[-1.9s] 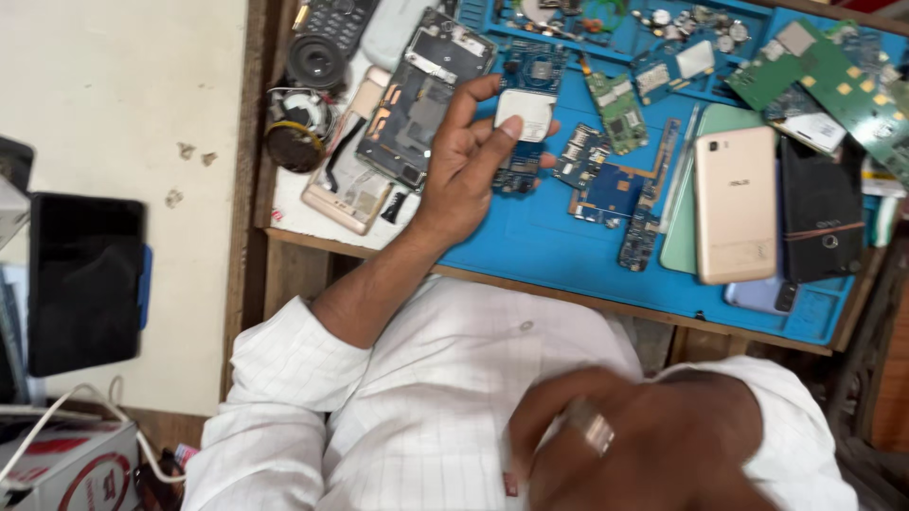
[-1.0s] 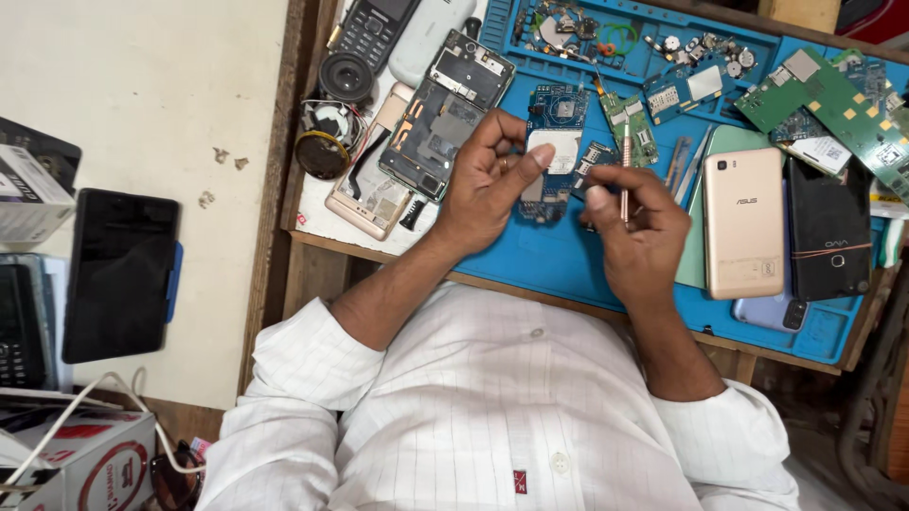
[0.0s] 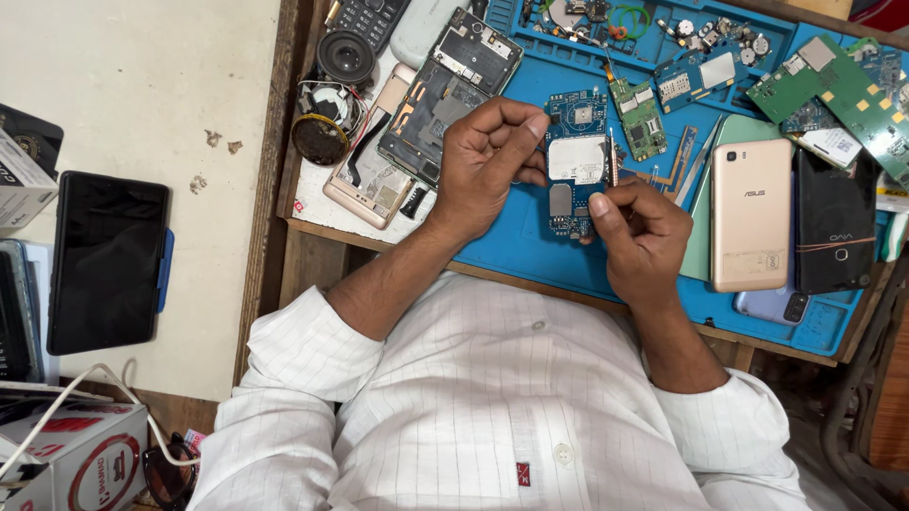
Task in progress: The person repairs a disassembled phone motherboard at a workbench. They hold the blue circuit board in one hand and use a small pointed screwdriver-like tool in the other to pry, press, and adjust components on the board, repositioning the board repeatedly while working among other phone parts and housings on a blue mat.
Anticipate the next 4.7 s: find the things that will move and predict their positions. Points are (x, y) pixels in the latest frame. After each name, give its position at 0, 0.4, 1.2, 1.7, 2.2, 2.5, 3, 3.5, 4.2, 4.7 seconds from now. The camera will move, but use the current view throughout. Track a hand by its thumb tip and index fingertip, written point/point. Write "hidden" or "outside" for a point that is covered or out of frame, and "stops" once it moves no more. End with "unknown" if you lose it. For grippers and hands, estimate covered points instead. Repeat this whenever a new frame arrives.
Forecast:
long blue motherboard with white shield: (577, 160) (576, 166) (582, 167) (581, 171) (599, 161) (599, 161) (593, 164) (580, 170) (587, 231) (590, 240)
rose-gold precision screwdriver: (614, 165) (617, 168) (623, 170) (622, 173) (635, 174) (630, 176) (618, 187) (604, 197) (678, 168) (657, 164)
left hand: (536, 123)/(547, 125) (536, 127)/(547, 130) (542, 126)/(549, 132) (543, 128)/(552, 132) (547, 134)/(566, 133) (559, 144)/(572, 149) (560, 145)/(571, 147) (562, 147)/(564, 154) (588, 205)/(590, 205) (597, 219)/(598, 215)
right hand: (598, 199)/(594, 209) (595, 203)/(594, 213) (600, 206)/(599, 216) (598, 209)/(598, 221) (619, 203)/(610, 218) (618, 203)/(607, 217) (607, 208)/(597, 222) (580, 217)/(579, 222) (678, 198)/(650, 180) (637, 193)/(628, 198)

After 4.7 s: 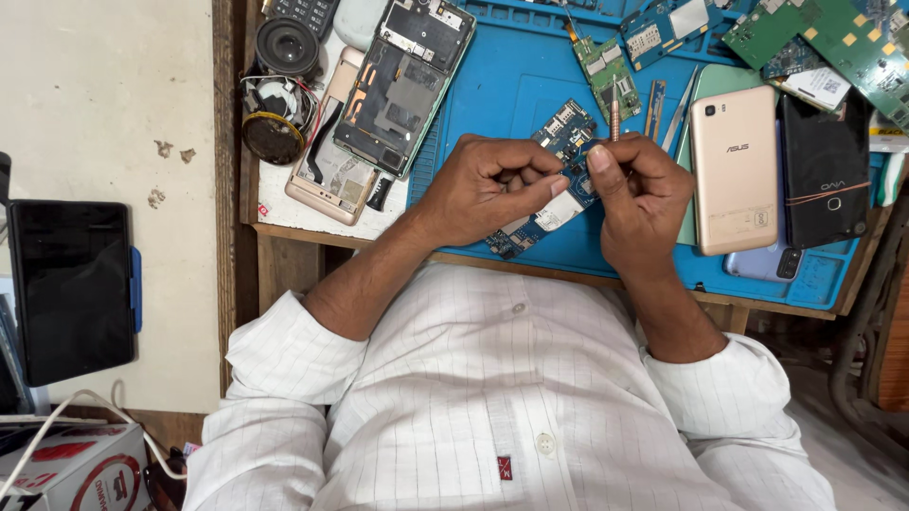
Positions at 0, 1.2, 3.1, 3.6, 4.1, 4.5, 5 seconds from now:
long blue motherboard with white shield: (555, 209) (617, 201) (586, 151) (593, 134) (632, 119) (644, 108) (563, 69)
rose-gold precision screwdriver: (615, 124) (663, 145) (567, 189) (583, 185) (621, 177) (607, 175) (590, 171)
left hand: (559, 187)/(561, 183) (577, 209)/(589, 190) unknown
right hand: (597, 155)/(591, 162) (592, 214)/(614, 174) (537, 198)/(530, 170) (552, 187)/(544, 175) (589, 173)/(586, 183) (593, 163)/(581, 179) (557, 181)/(555, 178)

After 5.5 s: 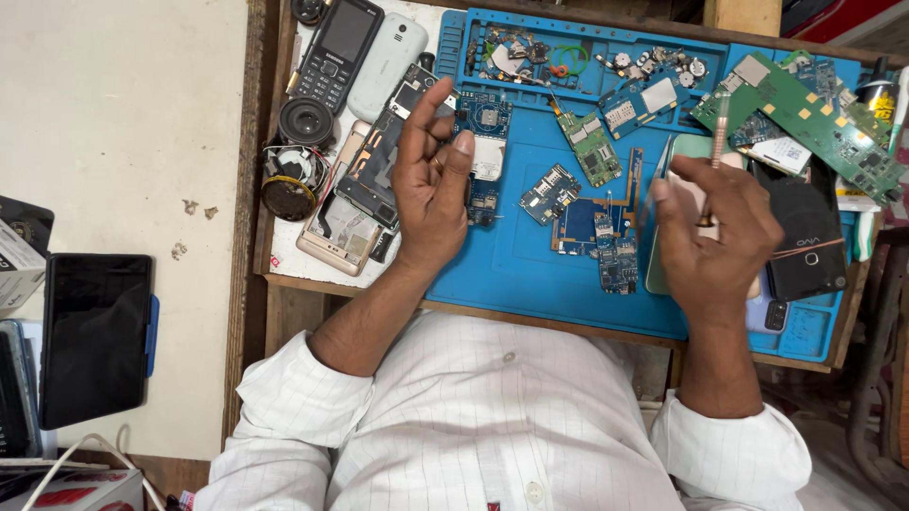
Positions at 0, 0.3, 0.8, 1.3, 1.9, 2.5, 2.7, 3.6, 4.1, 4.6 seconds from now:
long blue motherboard with white shield: (483, 158) (487, 153) (502, 176) stops
small blue circuit board with SIM slots: (550, 194) (550, 194) (550, 194) (557, 186) (560, 222) (575, 231) (573, 230) (569, 228) stops
rose-gold precision screwdriver: (716, 153) (660, 162) (662, 159) (686, 181) (623, 198) (623, 206) (624, 207) (624, 204) (631, 217) (618, 191)
left hand: (468, 140)/(445, 90) (488, 153)/(475, 105) (545, 205)/(547, 172) (553, 214)/(537, 191) (531, 201)/(541, 221) (549, 232)/(559, 220) (541, 217)/(557, 217) (535, 210)/(548, 216) (529, 203)/(547, 211) (537, 219)/(548, 208)
right hand: (662, 186)/(675, 169) (630, 201)/(637, 188) (633, 198)/(637, 185) (667, 205)/(653, 178) (595, 233)/(605, 202) (603, 232)/(604, 211) (607, 229)/(607, 208) (598, 234)/(607, 192) (608, 227)/(607, 189) (602, 231)/(609, 202)

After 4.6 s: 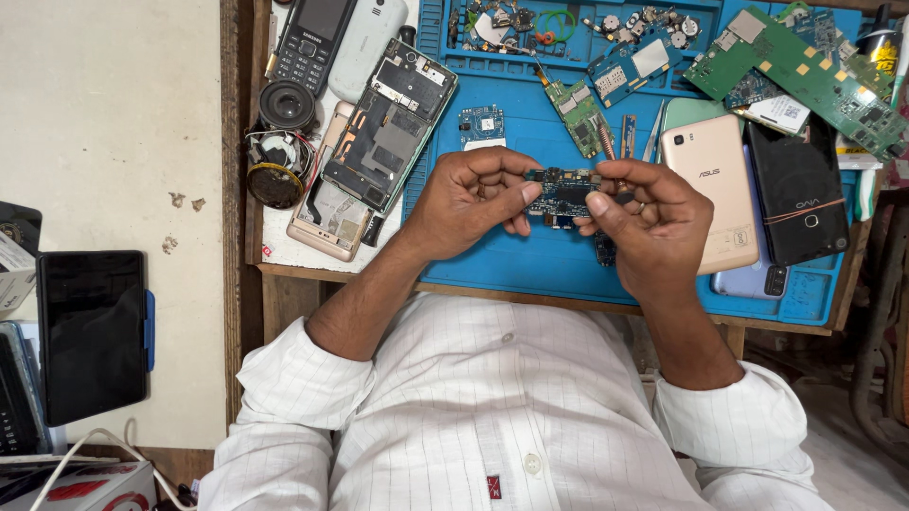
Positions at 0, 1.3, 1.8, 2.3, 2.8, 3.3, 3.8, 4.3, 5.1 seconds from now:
small blue circuit board with SIM slots: (561, 193) (555, 192) (554, 216) (539, 219) (507, 131) (527, 145) (559, 194) (550, 198) (542, 204)
rose-gold precision screwdriver: (612, 156) (579, 198) (563, 227) (578, 190) (594, 207) (617, 198) (610, 159) (607, 164) (589, 171)
left hand: (531, 189)/(541, 178) (537, 202)/(550, 150) (525, 249)/(558, 178) (512, 252)/(540, 182) (452, 113)/(534, 118) (485, 134)/(544, 125) (526, 171)/(558, 168) (534, 191)/(552, 181) (535, 193)/(544, 193)
right hand: (597, 198)/(603, 167) (554, 228)/(563, 225) (539, 259)/(552, 252) (564, 262)/(567, 236) (636, 251)/(617, 214) (646, 221)/(634, 206) (586, 203)/(602, 168) (576, 208)/(593, 177) (568, 215)/(576, 189)

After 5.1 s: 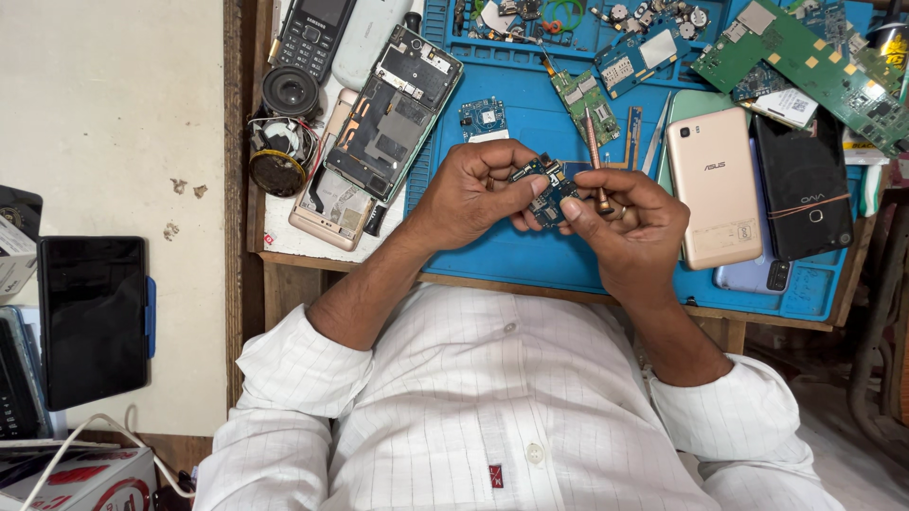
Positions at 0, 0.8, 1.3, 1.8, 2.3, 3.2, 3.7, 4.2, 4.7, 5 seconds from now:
small blue circuit board with SIM slots: (547, 192) (573, 195) (576, 194) (572, 195) (569, 196) (578, 203) (585, 205) (569, 185) stops
rose-gold precision screwdriver: (595, 159) (620, 147) (612, 146) (608, 146) (607, 149) (603, 151) (610, 151) stops
left hand: (540, 180)/(549, 181) (546, 195)/(575, 176) (549, 204)/(569, 174) (549, 189)/(545, 179) (546, 190)/(545, 183) (545, 194)/(543, 197) (552, 215)/(547, 213) (528, 180)/(528, 193) stops
right hand: (573, 203)/(581, 176) (581, 194)/(594, 171) (591, 191)/(598, 171) (582, 195)/(594, 172) (582, 196)/(591, 176) (596, 187)/(598, 172) (606, 188)/(602, 173) (566, 229)/(597, 161) stops

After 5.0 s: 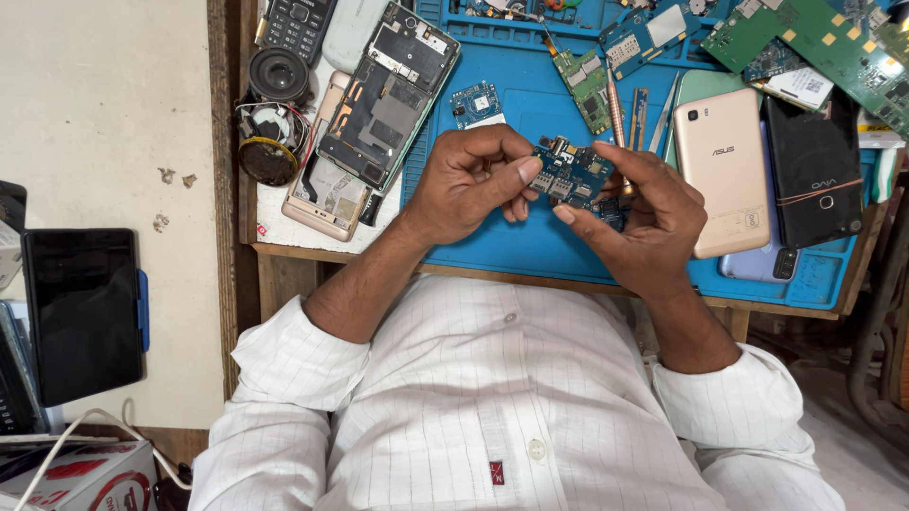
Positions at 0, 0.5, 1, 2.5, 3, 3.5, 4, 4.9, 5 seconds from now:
small blue circuit board with SIM slots: (571, 172) (578, 164) (581, 161) (560, 170) (546, 157) (570, 159) (568, 173) (567, 204) (561, 204)
rose-gold precision screwdriver: (618, 131) (629, 124) (629, 122) (608, 124) (613, 118) (615, 129) (590, 175) (589, 136) (588, 141)
left hand: (529, 165)/(533, 176) (531, 160)/(541, 165) (534, 166)/(549, 134) (530, 148)/(535, 92) (519, 132)/(508, 88) (536, 150)/(534, 100) (553, 216)/(562, 129) (528, 199)/(574, 199) (531, 188)/(570, 208)
right hand: (561, 212)/(601, 147) (568, 202)/(609, 141) (568, 202)/(612, 138) (554, 202)/(586, 143) (556, 200)/(591, 135) (584, 184)/(600, 169) (577, 204)/(591, 198) (582, 205)/(592, 170) (589, 202)/(592, 179)

